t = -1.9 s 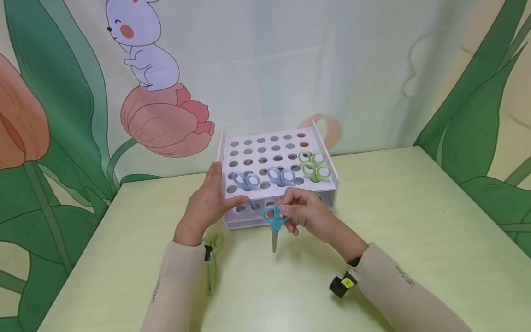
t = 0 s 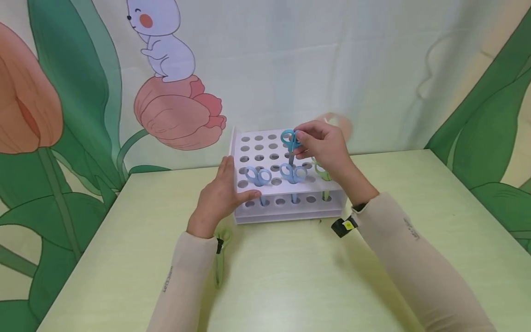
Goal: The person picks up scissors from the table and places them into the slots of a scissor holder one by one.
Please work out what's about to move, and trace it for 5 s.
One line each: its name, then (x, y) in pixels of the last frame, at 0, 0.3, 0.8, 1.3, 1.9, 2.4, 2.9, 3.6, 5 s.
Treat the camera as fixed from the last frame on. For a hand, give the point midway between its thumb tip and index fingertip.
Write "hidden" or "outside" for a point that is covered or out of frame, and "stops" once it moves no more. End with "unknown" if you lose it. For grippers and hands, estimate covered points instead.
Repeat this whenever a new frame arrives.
teal-handled scissors: (291, 149) (291, 147) (291, 155) (292, 162) stops
left hand: (247, 174) (247, 174) (247, 174) (247, 174) (247, 174) (247, 174) (247, 173) (243, 176) (219, 215)
right hand: (293, 136) (291, 135) (289, 145) (289, 155) (291, 155) (323, 150) (323, 166) stops

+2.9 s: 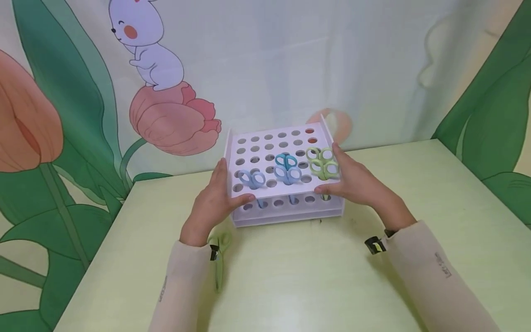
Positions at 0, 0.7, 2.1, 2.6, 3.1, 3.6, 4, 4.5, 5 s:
light green scissors: (219, 260) (219, 260) (219, 260) (219, 256) (229, 246) (227, 236) (216, 228) (224, 201) (230, 159)
left hand: (242, 176) (238, 179) (217, 220) (222, 236) (224, 233) (221, 223) (215, 210) (215, 184) (219, 147)

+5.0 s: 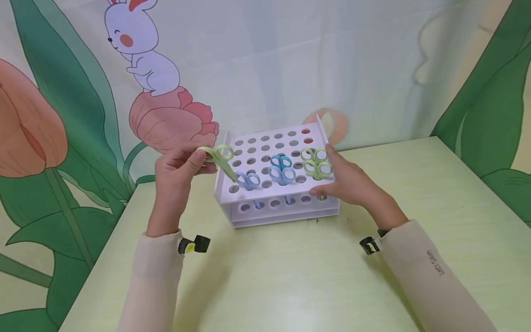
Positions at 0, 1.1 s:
light green scissors: (222, 162) (246, 162)
left hand: (213, 150) (240, 153)

